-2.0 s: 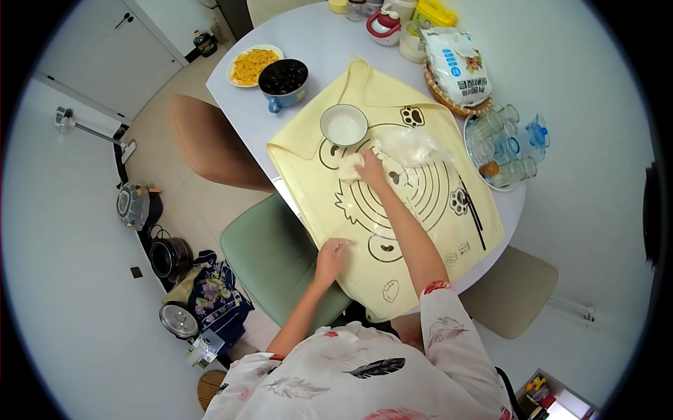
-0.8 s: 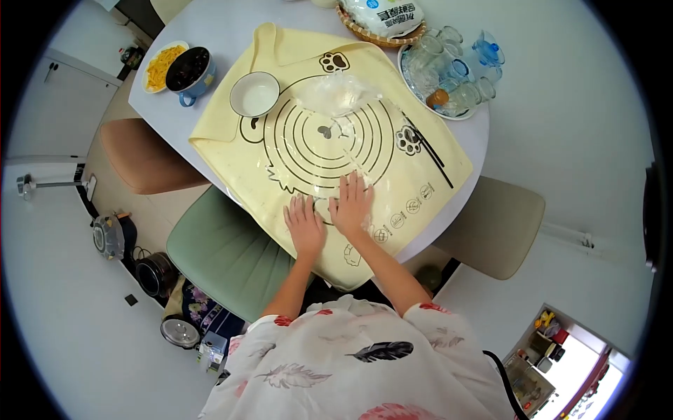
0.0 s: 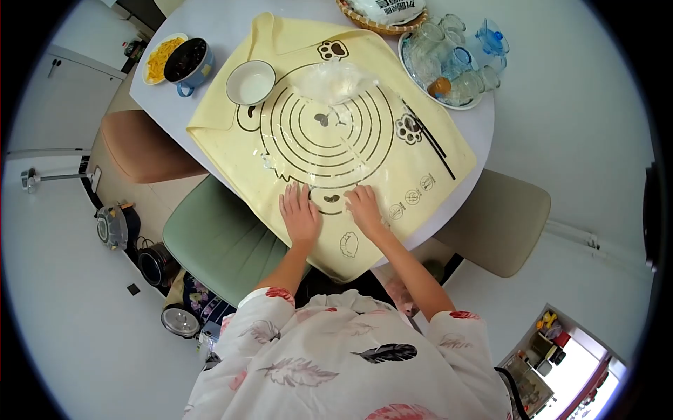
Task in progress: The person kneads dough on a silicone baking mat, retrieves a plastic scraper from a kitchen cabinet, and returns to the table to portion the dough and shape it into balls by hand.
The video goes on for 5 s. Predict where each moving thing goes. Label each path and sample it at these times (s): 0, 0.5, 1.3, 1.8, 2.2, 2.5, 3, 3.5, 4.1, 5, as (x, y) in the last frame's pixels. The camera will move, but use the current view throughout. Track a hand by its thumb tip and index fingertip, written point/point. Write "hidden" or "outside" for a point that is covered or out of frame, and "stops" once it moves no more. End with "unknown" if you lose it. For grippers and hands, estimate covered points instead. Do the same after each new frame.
lump of pale dough: (370, 206) (376, 204) (343, 175) (386, 205) (390, 208) (392, 210) (395, 213) hidden hidden hidden
right hand: (346, 210)/(345, 193) (369, 210)/(377, 191) (339, 172)/(343, 161) (384, 201)/(394, 199) (368, 198)/(381, 181) (365, 190)/(374, 176) (415, 186)/(408, 180) (392, 184)/(403, 180) (388, 143)/(395, 136) (376, 205)/(387, 194)

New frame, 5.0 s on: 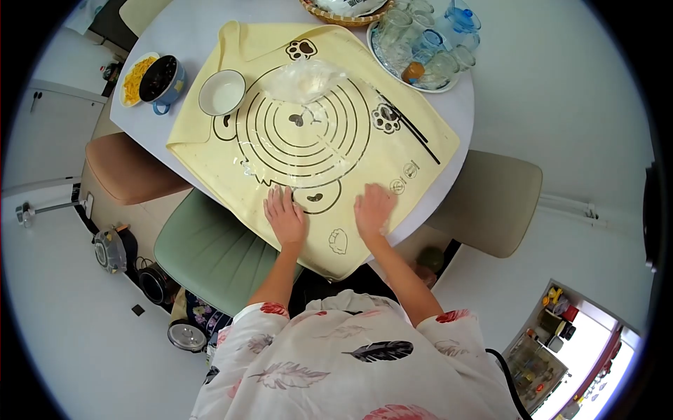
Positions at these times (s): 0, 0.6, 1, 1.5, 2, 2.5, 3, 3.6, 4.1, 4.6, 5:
lump of pale dough: hidden (343, 165) (374, 193) (369, 199) (363, 206) (339, 188) (355, 233) (359, 229) (345, 220) (355, 235) (355, 236)
right hand: (360, 199)/(369, 187) (340, 168)/(344, 154) (403, 165)/(381, 154) (330, 215)/(339, 197) (330, 180)/(343, 165) (365, 145)/(363, 141) (383, 177)/(375, 168) (387, 195)/(360, 186) (362, 208)/(358, 201) (369, 206)/(367, 225) (316, 274)/(315, 248)

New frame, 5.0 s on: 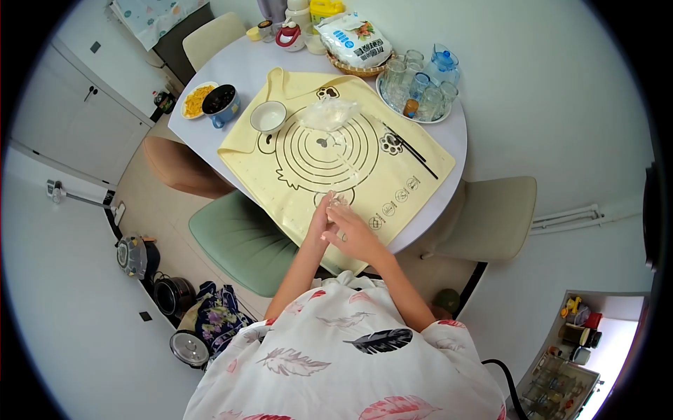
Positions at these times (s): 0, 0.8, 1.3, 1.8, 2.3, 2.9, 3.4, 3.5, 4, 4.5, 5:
lump of pale dough: (361, 214) (360, 210) (353, 206) (342, 190) (331, 175) (348, 216) (349, 216) (349, 216) (355, 208) (350, 220) (342, 227)
left hand: (328, 189)/(336, 191) (348, 200)/(352, 183) (328, 209)/(328, 206) (317, 225)/(317, 218) (299, 207)/(301, 198) (345, 219)/(337, 211) (347, 221)/(343, 212) (346, 229)/(335, 212) (343, 240)/(340, 224) (347, 231)/(346, 212) (341, 244)/(338, 213)
right hand: (327, 233)/(328, 211) (372, 189)/(370, 180) (353, 202)/(359, 192) (324, 193)/(332, 175) (328, 172)/(336, 159) (368, 184)/(363, 187) (353, 212)/(355, 205) (362, 211)/(364, 198) (355, 217)/(356, 188) (356, 222)/(352, 206) (340, 215)/(347, 195)

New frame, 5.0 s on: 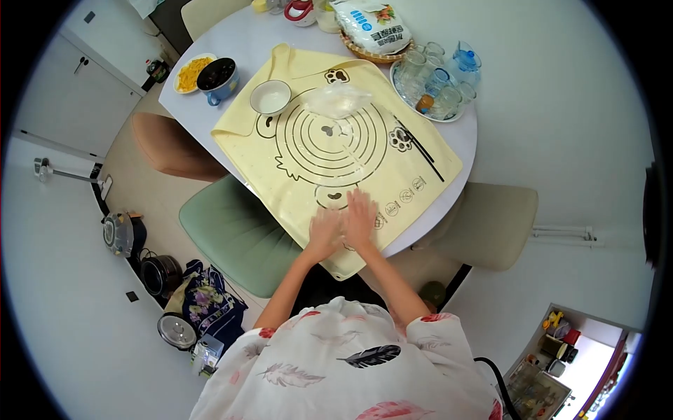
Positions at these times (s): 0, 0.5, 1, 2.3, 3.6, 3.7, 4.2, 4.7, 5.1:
lump of pale dough: (344, 226) hidden hidden hidden hidden hidden (344, 191) (326, 174) (369, 197)
left hand: (341, 243)/(340, 210) (307, 234)/(309, 216) (302, 239)/(301, 226) (326, 228)/(323, 216) (336, 223)/(323, 212) (336, 229)/(321, 219) (325, 247)/(311, 240) (322, 246)/(310, 239) (318, 233)/(312, 223)
right hand: (342, 212)/(351, 192) (329, 156)/(340, 136) (324, 234)/(334, 212) (324, 173)/(326, 149) (305, 147)/(307, 126) (309, 166)/(307, 145) (333, 228)/(320, 206) (302, 205)/(297, 180) (386, 218)/(383, 198)

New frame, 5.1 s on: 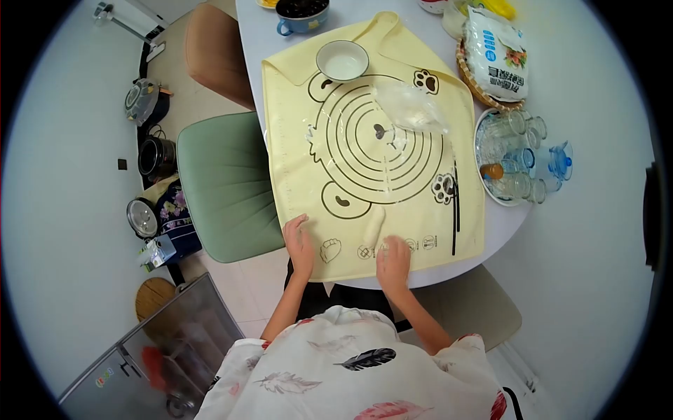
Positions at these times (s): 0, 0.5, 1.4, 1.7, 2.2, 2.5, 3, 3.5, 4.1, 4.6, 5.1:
lump of pale dough: (374, 226) (335, 224) (332, 231) (343, 242) (342, 246) (361, 237) (388, 223) (386, 213) (383, 200) (392, 207) (402, 213)
left hand: (302, 230)/(303, 217) (327, 224)/(331, 211) (327, 229)/(332, 208) (347, 230)/(356, 222) (327, 215)/(354, 208) (344, 220)/(335, 191) (323, 219)/(321, 201) (334, 222)/(333, 201) stops
right hand: (376, 256)/(387, 235) (333, 233)/(334, 213) (390, 228)/(383, 217) (381, 223)/(380, 208) (345, 233)/(354, 206) (348, 228)/(353, 217) (401, 191)/(418, 178) (361, 186)/(377, 166) (412, 173)/(401, 167) (396, 211)/(416, 198) (410, 171)/(427, 163)

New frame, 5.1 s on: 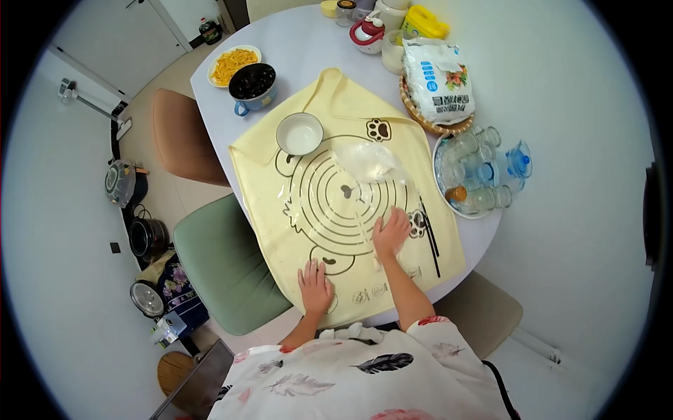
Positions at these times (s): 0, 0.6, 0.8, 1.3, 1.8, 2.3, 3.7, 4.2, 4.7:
lump of pale dough: (382, 257) (384, 258) (385, 259) (387, 259) (365, 277) (359, 273) (358, 263) (357, 265) (367, 277)
left hand: (326, 281)/(321, 264) (325, 279)/(322, 264) (325, 278)/(322, 262) (328, 280)/(323, 264) (350, 262)/(373, 260) (346, 258)/(362, 250) (359, 247)/(357, 230) (291, 251)/(296, 232) (356, 279)/(356, 262)
right hand: (381, 219)/(394, 208) (364, 265)/(380, 248) (361, 252)/(375, 233) (403, 239)/(394, 230) (382, 255)/(389, 241) (401, 249)/(386, 237) (380, 278)/(387, 265) (366, 268)/(360, 257) (374, 286)/(374, 271)

